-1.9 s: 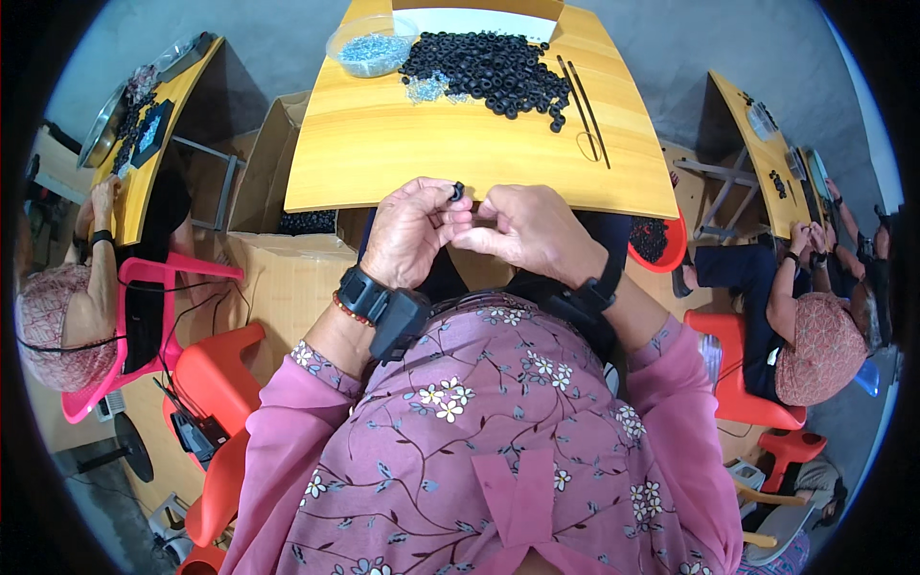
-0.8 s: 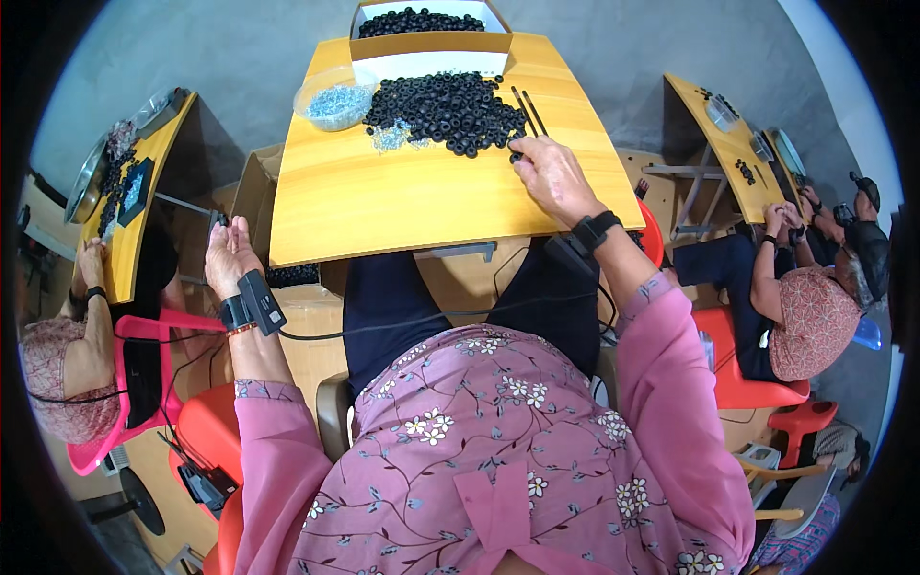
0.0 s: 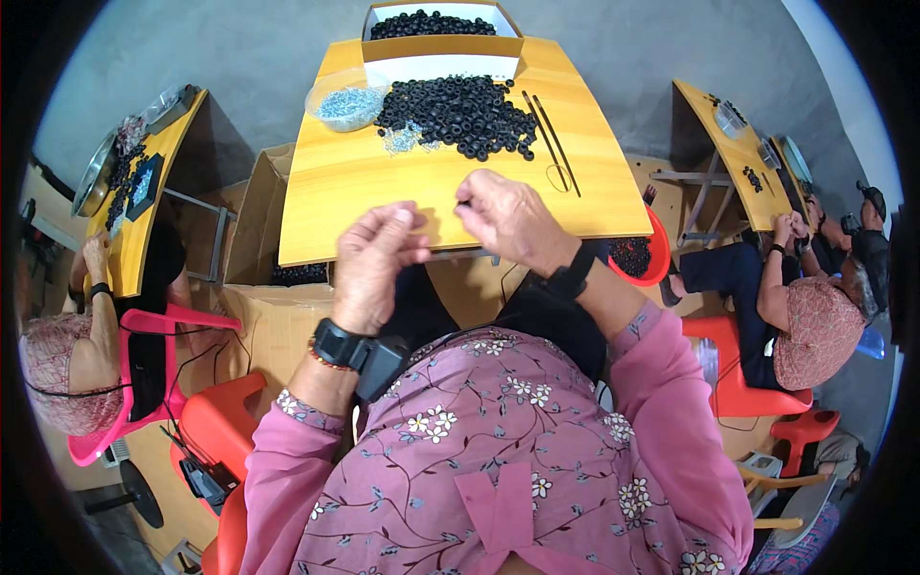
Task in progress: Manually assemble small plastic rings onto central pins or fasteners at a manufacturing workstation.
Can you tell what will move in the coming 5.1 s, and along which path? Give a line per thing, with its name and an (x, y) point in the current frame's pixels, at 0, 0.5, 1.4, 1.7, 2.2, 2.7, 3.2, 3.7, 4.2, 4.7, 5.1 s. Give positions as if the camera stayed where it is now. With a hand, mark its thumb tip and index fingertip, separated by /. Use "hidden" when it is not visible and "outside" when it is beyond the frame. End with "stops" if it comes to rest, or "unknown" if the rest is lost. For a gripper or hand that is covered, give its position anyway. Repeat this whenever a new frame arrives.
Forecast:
black plastic ring: (463, 203) (414, 226) (419, 231) (438, 235) (450, 244) (445, 242) (454, 248) (434, 239) stops
black plastic ring: (528, 155) (528, 155) (528, 155) (528, 155) (528, 155) (528, 155) (528, 155) (524, 151) (508, 158) stops
left hand: (401, 213)/(413, 208) (403, 223)/(410, 220) (416, 229)/(424, 215) (428, 235)/(437, 221) (438, 241)/(446, 236) (434, 240)/(446, 226) (441, 247)/(450, 238) (422, 240)/(429, 232) stops
right hand: (467, 212)/(471, 199) (450, 179)/(450, 161) (463, 181)/(465, 179) (472, 241)/(470, 238) (470, 250)/(462, 235) (468, 253)/(457, 240) (482, 245)/(471, 232) (528, 158)/(527, 149) (518, 160)/(508, 145) (530, 152)/(526, 148) (524, 190)/(518, 177)

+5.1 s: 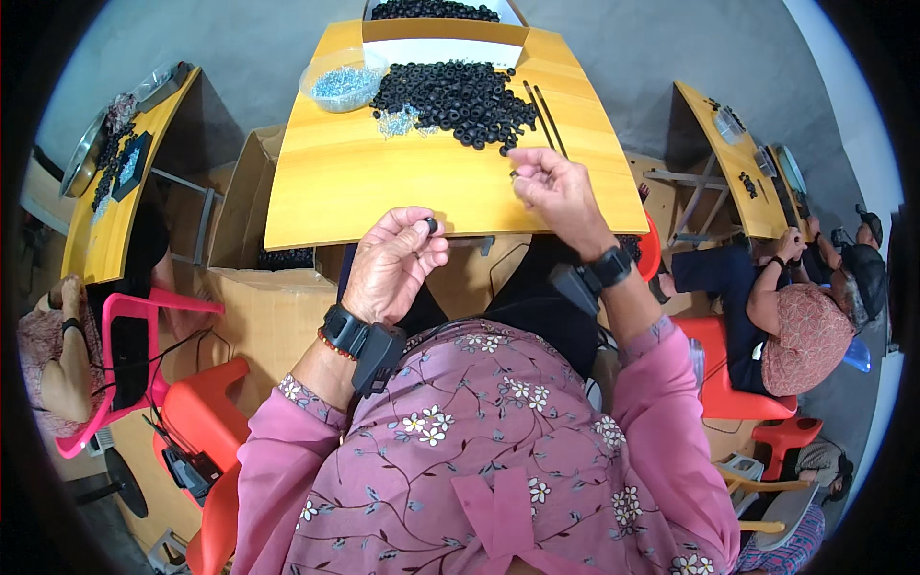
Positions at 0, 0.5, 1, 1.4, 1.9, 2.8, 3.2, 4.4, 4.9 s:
black plastic ring: (430, 224) (441, 234) (449, 235) (453, 237) (454, 239) (458, 242) (454, 245) (455, 253) (459, 251)
small black plastic pin: (513, 174) (468, 228) (467, 227) (467, 230) (465, 231) (464, 239) (459, 243) hidden (462, 244)
left hand: (418, 225)/(427, 216) (430, 233)/(440, 222) (440, 239)/(445, 223) (447, 242)/(449, 226) (448, 243)/(451, 230) (454, 247)/(453, 237) (454, 248)/(455, 236) (442, 248)/(451, 247) (440, 240)/(454, 242)
right hand: (521, 181)/(514, 166) (475, 233)/(468, 219) (475, 234)/(470, 221) (475, 236)/(470, 223) (473, 239)/(468, 227) (475, 245)/(469, 241) (468, 251)/(464, 247) (448, 281)/(463, 253) (457, 268)/(470, 249)

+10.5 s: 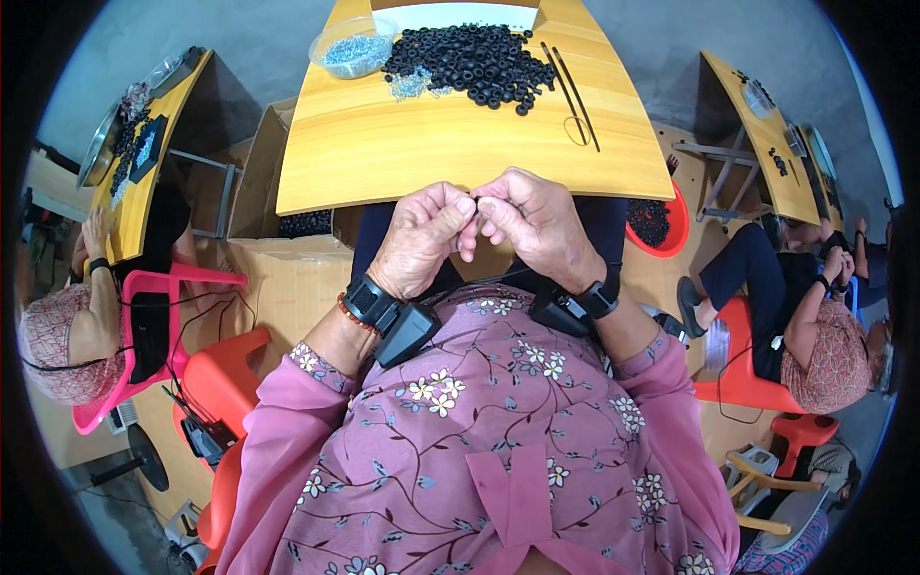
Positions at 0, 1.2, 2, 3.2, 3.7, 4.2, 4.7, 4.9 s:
black plastic ring: (474, 200) (470, 201) (474, 206) (472, 220) (475, 213) (478, 210) (473, 209) (472, 205)
small black plastic pin: hidden (473, 190) (476, 196) hidden hidden hidden (487, 208) hidden
right hand: (485, 203)/(484, 206) (479, 216)/(478, 181) (470, 226)/(472, 197) (471, 239)/(491, 228) (473, 232)/(490, 222) (480, 222)/(500, 213) (479, 230)/(493, 206) (475, 225)/(478, 197)

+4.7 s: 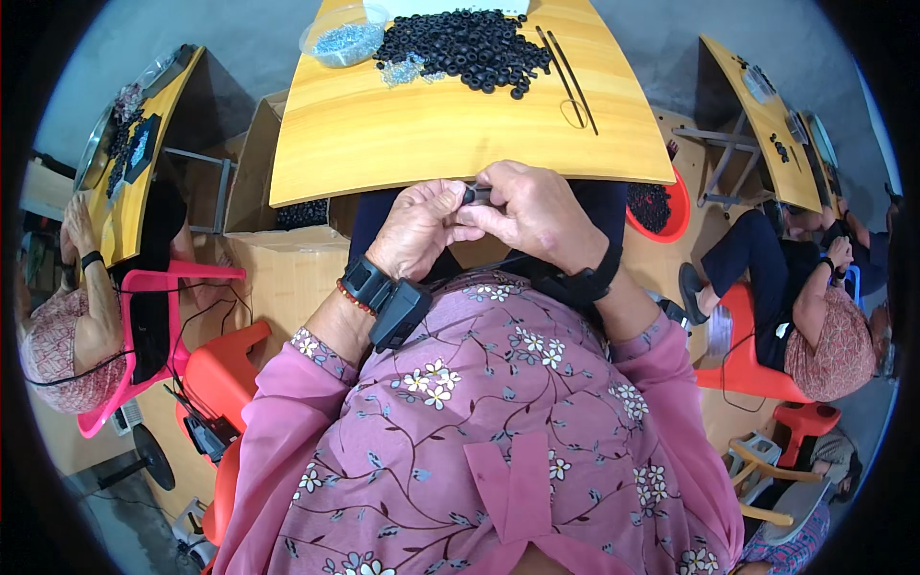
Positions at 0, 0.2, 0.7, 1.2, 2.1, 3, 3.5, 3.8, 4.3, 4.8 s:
black plastic ring: (469, 194) (467, 190) (465, 177) (428, 168) (414, 170) (412, 106) hidden hidden hidden hidden
left hand: (456, 183)/(470, 191) (454, 177)/(474, 181) (453, 168)/(476, 170) (411, 165)/(427, 153) (404, 151)/(425, 167) (410, 89)/(419, 96) (465, 68)/(467, 75) (477, 98)/(464, 106) (464, 133)/(458, 124) (457, 126)/(437, 124)
right hand: (474, 216)/(489, 191) (470, 211)/(473, 182) (482, 190)/(472, 159) (520, 157)/(512, 138) (534, 140)/(521, 130) (609, 168)/(601, 155) (719, 175)/(713, 171) (619, 201)/(616, 202) (576, 200)/(583, 198) (576, 192)/(575, 192)

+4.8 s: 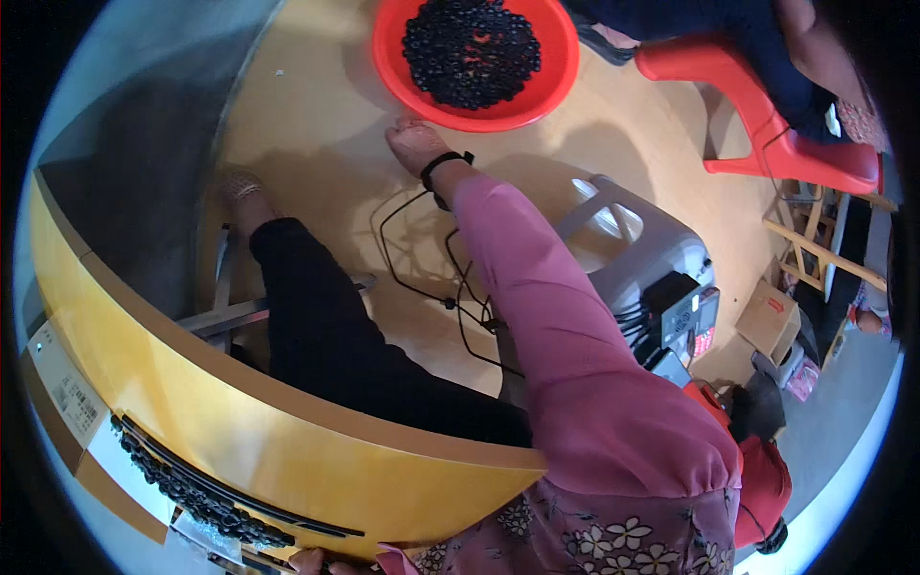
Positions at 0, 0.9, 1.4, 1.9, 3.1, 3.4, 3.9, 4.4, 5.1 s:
black plastic ring: hidden hidden hidden hidden hidden outside outside stops
small metal spring: hidden hidden hidden hidden hidden outside outside stops
small black plastic pin: hidden hidden hidden hidden hidden hidden hidden (254, 510) outside
left hand: (330, 566)/(316, 554) (294, 549)/(272, 532) (289, 573)/(276, 555) outside/(344, 563) outside/(361, 574) outside outside/(320, 569) stops
right hand: (398, 145)/(397, 140) (406, 164)/(401, 158) (579, 235)/(562, 220) outside outside outside (259, 527)/(243, 521) (259, 513)/(247, 508) outside

